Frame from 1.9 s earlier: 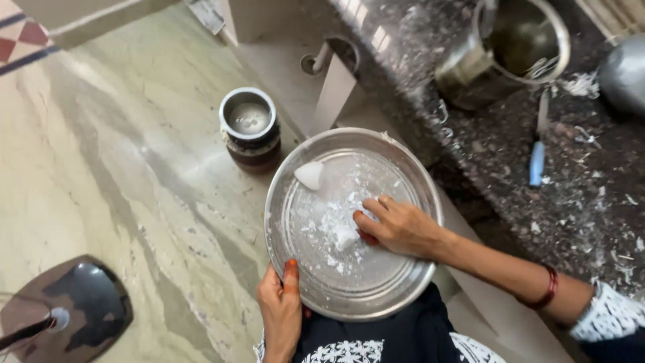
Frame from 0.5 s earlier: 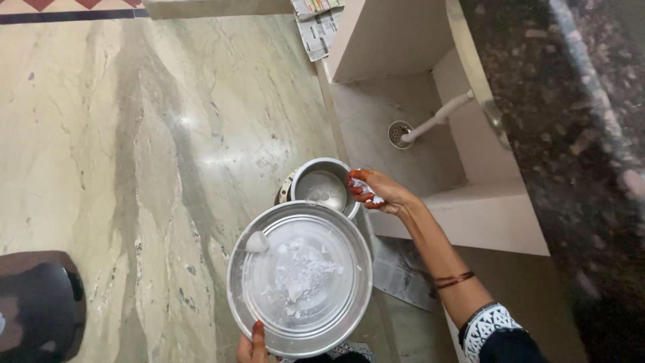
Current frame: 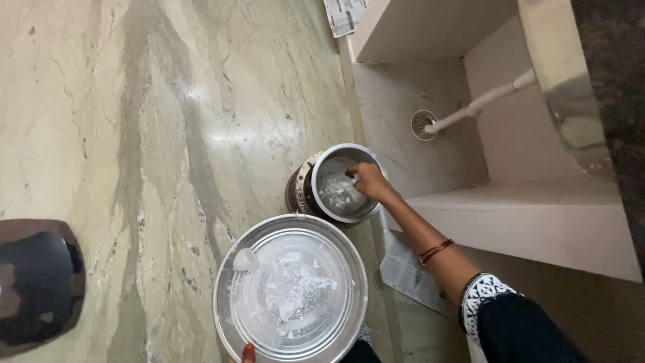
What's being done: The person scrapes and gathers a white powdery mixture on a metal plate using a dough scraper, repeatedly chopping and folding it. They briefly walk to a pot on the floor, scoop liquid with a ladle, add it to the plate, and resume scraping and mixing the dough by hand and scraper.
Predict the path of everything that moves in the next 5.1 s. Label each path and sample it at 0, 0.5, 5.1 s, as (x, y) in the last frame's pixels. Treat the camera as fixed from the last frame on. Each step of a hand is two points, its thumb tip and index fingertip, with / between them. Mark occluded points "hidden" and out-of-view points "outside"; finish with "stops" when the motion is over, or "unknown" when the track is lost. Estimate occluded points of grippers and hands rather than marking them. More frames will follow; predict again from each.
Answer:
right hand: (353, 184)/(346, 175) (344, 176)/(334, 171) outside

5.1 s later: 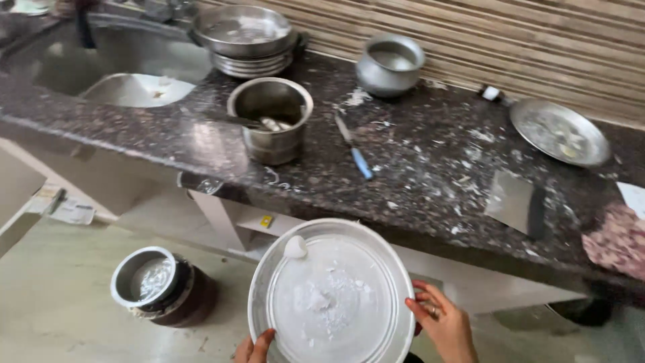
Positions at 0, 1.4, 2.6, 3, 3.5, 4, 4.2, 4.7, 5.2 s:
large round steel plate: (331, 296) (403, 183) stops
steel dough scraper with grey handle: (515, 203) (496, 184) (470, 127) (434, 122) (444, 123) (427, 119) (453, 113) (466, 131) (473, 134)
right hand: (407, 302)/(411, 286) (495, 202)/(525, 207) (475, 151)/(496, 126) (436, 153)/(449, 124) (441, 151)/(470, 123) (429, 146)/(451, 116) (449, 139)/(482, 112) (465, 153)/(504, 131) (474, 156)/(513, 134)

